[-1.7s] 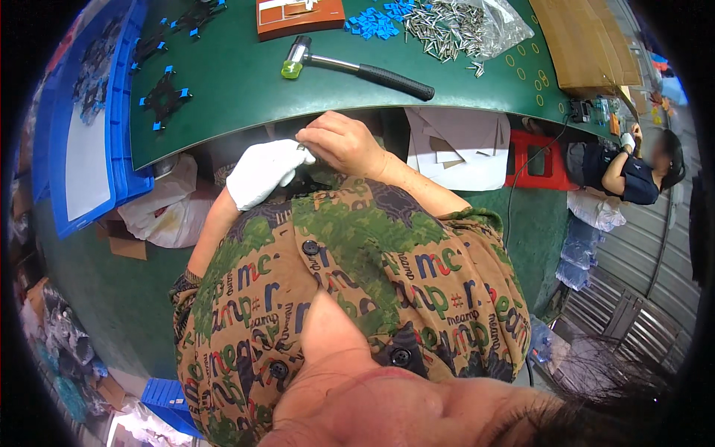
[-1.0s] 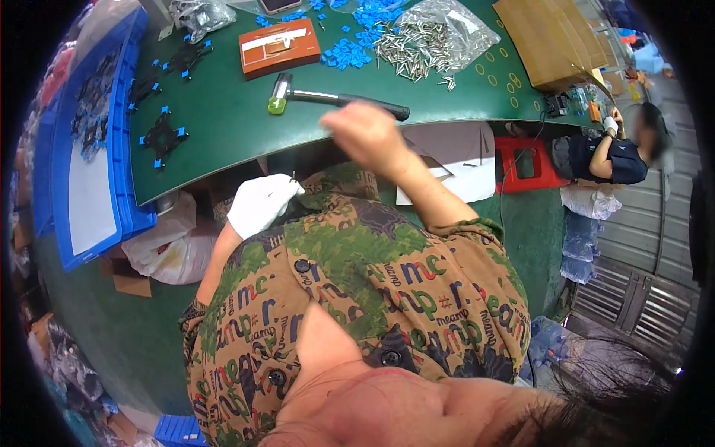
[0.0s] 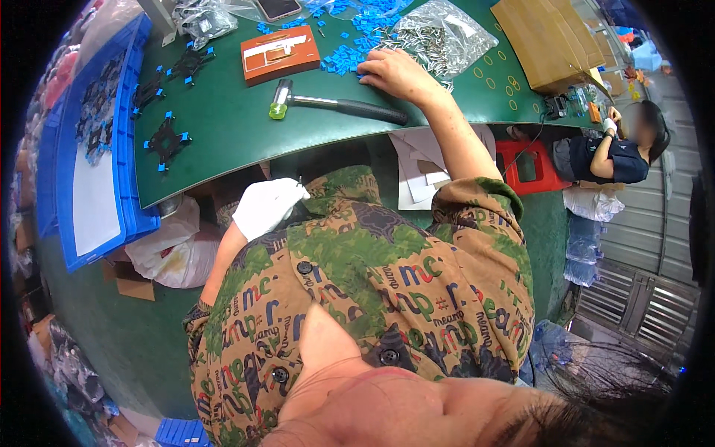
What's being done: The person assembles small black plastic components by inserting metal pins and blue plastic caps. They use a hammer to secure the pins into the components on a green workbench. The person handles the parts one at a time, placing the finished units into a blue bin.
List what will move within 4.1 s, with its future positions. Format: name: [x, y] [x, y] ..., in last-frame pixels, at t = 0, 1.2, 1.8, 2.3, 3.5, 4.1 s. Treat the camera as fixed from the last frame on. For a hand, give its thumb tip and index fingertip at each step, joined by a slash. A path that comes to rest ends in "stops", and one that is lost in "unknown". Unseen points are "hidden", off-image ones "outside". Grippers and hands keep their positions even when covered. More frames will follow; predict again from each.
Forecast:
blue plastic cap: hidden [346, 93] [339, 97] [316, 175] [307, 182] hidden
left hand: [298, 192]/[301, 200] [303, 191]/[304, 200] [301, 190]/[304, 199] [302, 191]/[303, 198] [306, 196]/[305, 197] [311, 203]/[306, 204]
right hand: [363, 79]/[361, 70] [352, 94]/[349, 87] [346, 102]/[343, 93] [327, 175]/[318, 169] [311, 181]/[302, 178] [312, 190]/[306, 187]

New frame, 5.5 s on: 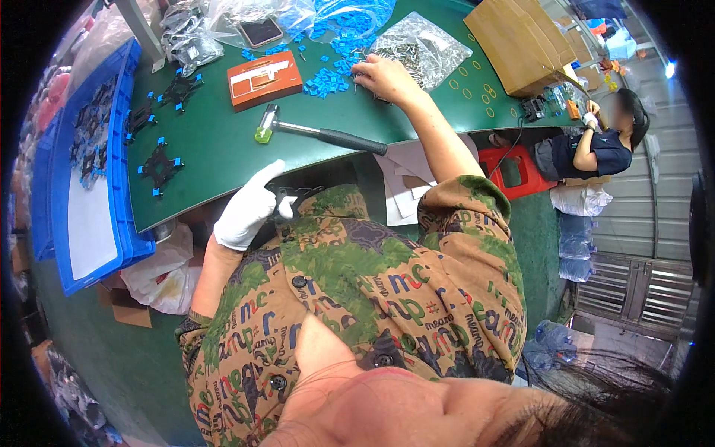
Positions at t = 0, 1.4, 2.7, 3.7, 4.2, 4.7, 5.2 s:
black plastic component: [284, 199] [289, 203] [297, 228] [291, 229] [296, 227] [300, 231] [301, 231]
blue plastic cap: hidden hidden hidden hidden hidden [340, 99] [300, 179]
left hand: [270, 202]/[283, 171] [290, 189]/[291, 185] [288, 211]/[298, 214] [285, 207]/[295, 213] [288, 207]/[297, 215] [293, 211]/[301, 218] [295, 211]/[302, 219]
right hand: [358, 79]/[355, 70] [294, 187]/[283, 179] [296, 200]/[286, 195] [336, 90]/[337, 86] [337, 98]/[339, 91] [340, 101]/[351, 97] [308, 177]/[307, 171]

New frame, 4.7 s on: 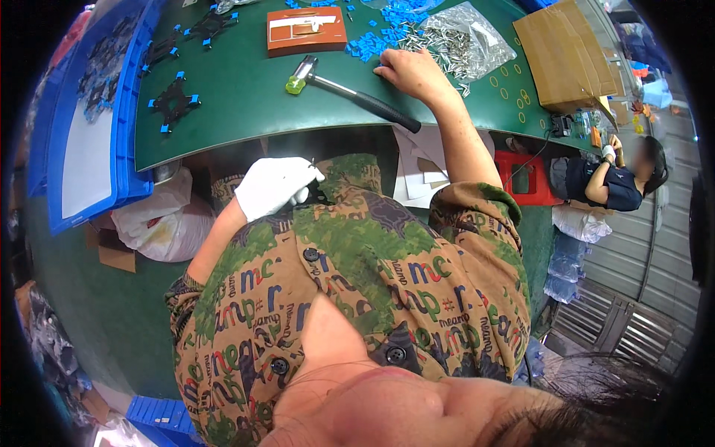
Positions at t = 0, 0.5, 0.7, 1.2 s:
blue plastic cap: [379, 67] [325, 140] [316, 160] [316, 168]
right hand: [379, 70]/[390, 68] [335, 139]/[334, 133] [324, 163]/[325, 161] [324, 173]/[330, 170]

